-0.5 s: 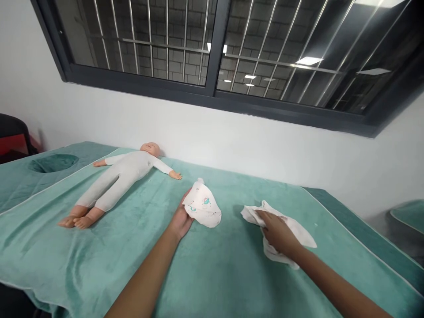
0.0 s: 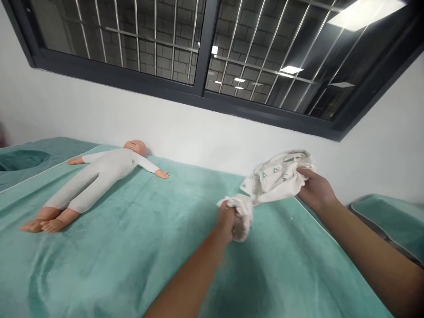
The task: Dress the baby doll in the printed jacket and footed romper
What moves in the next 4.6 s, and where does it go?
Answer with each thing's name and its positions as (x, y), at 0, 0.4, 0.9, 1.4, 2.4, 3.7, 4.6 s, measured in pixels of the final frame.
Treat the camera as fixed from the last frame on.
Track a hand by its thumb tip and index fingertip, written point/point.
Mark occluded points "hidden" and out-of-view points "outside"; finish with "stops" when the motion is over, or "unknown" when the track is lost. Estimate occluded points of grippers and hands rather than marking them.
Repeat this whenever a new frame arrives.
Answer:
white printed baby jacket: (201, 219) (214, 237) (204, 226) (205, 248) (219, 219) (208, 214) (194, 211)
white printed footed romper: (278, 177) (286, 240) (289, 233) (283, 238) stops
right hand: (292, 170)/(287, 168) (224, 242)/(215, 219) (255, 220)/(249, 211) (212, 200)/(209, 199) (255, 199)/(255, 198) (245, 189)/(237, 187) (222, 190)/(221, 189)

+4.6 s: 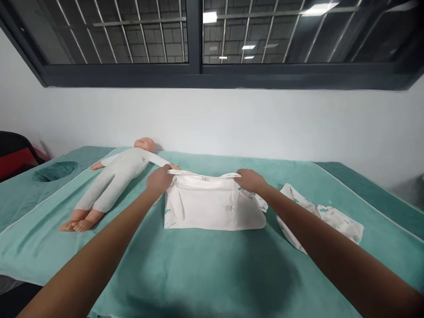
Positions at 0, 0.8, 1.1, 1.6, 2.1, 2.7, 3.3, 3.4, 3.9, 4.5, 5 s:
white printed baby jacket: (209, 203) (205, 195) (204, 194) (205, 196) (204, 194) (205, 191) (204, 195) (205, 194) (199, 191) (196, 194) (204, 200)
left hand: (172, 172)/(171, 170) (197, 179)/(193, 167) (198, 180)/(195, 168) (200, 179)/(193, 172) (197, 175)/(193, 167) (195, 174)/(191, 163) (195, 177)/(190, 171) (195, 178)/(191, 172) (183, 211)/(188, 197) (161, 205)/(164, 202) (145, 191)/(143, 188)
right hand: (238, 178)/(236, 177) (208, 184)/(213, 168) (208, 183)/(213, 168) (206, 183)/(213, 172) (208, 180)/(215, 168) (220, 179)/(217, 163) (213, 177)/(214, 171) (211, 179)/(210, 174) (201, 215)/(200, 197) (228, 214)/(227, 215) (249, 190)/(255, 189)

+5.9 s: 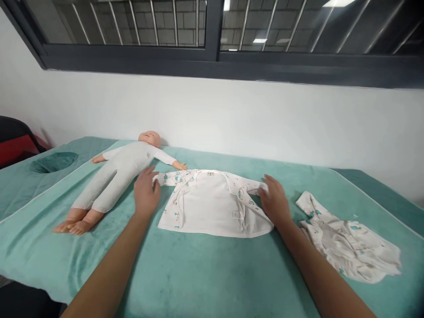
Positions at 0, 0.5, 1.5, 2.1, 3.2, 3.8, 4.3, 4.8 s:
white printed baby jacket: (210, 204) (210, 203) (203, 207) (201, 207) (203, 206) stops
left hand: (157, 181)/(161, 172) (162, 183)/(164, 178) (184, 198)/(181, 190) (186, 198)/(183, 202) (169, 184)/(172, 186) (179, 189)/(181, 195) (193, 222)/(194, 225) (180, 211)/(178, 220)
right hand: (262, 188)/(260, 179) (265, 194)/(265, 188) (188, 184)/(195, 176) (199, 170)/(199, 164) (197, 173)/(198, 172) (198, 181)/(199, 171) (198, 174)/(197, 175) (198, 174)/(197, 174)

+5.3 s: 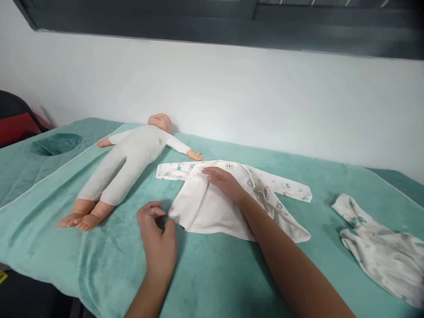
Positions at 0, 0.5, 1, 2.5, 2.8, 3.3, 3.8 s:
white printed baby jacket: (224, 203) (228, 205) (229, 200) (232, 203) stops
left hand: (167, 218)/(164, 216) (188, 220)/(196, 220) (233, 252)/(239, 239) (279, 219)/(272, 219) (278, 221)/(276, 224) (284, 223)/(281, 229) (296, 243)/(292, 238)
right hand: (207, 177)/(203, 171) (248, 193)/(245, 184) (273, 180)/(271, 182) (275, 182)/(275, 183) (264, 180)/(261, 175) (270, 175)/(269, 170) (253, 180)/(246, 172)

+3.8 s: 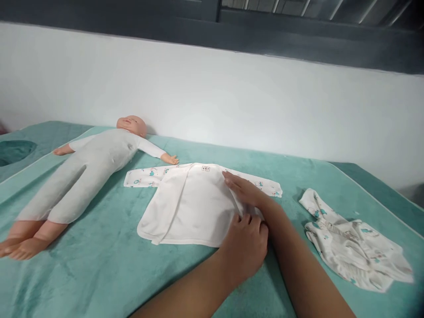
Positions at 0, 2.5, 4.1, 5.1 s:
baby doll with white cloth body: (103, 154) (94, 151) (207, 195) (199, 195)
white printed baby jacket: (202, 205) (122, 194) (179, 218) (179, 207)
left hand: (264, 240)/(261, 235) (55, 159)/(76, 167) (187, 183)/(194, 180) (160, 170)/(162, 174)
right hand: (226, 181)/(221, 172) (108, 127)/(113, 135) (152, 179)/(153, 171) (162, 168)/(167, 167)

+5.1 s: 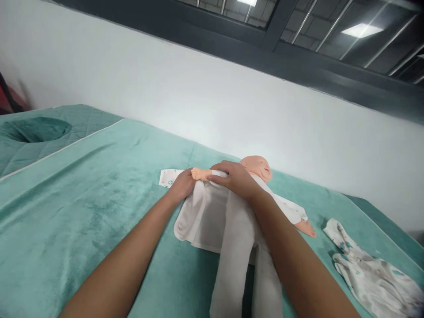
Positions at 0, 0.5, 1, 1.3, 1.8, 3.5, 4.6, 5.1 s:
baby doll with white cloth body: (244, 210) (257, 197) (258, 198) (260, 198) (258, 196) (239, 207) (243, 215) (227, 208)
white printed baby jacket: (209, 216) (209, 216) (206, 217) (206, 217) (210, 217) (221, 211) (232, 219) (228, 180)
left hand: (199, 176)/(200, 180) (207, 179)/(204, 184) (196, 173)/(195, 178) (200, 187)/(196, 187) (219, 184)/(219, 184) (247, 165)/(247, 171) (262, 190)/(262, 186) (265, 189)/(268, 185)
right hand: (209, 176)/(209, 175) (209, 181)/(211, 182) (206, 183)/(211, 185) (203, 183)/(210, 184) (213, 181)/(212, 179) (252, 198)/(247, 193) (252, 197)/(246, 185) (260, 205)/(246, 190)

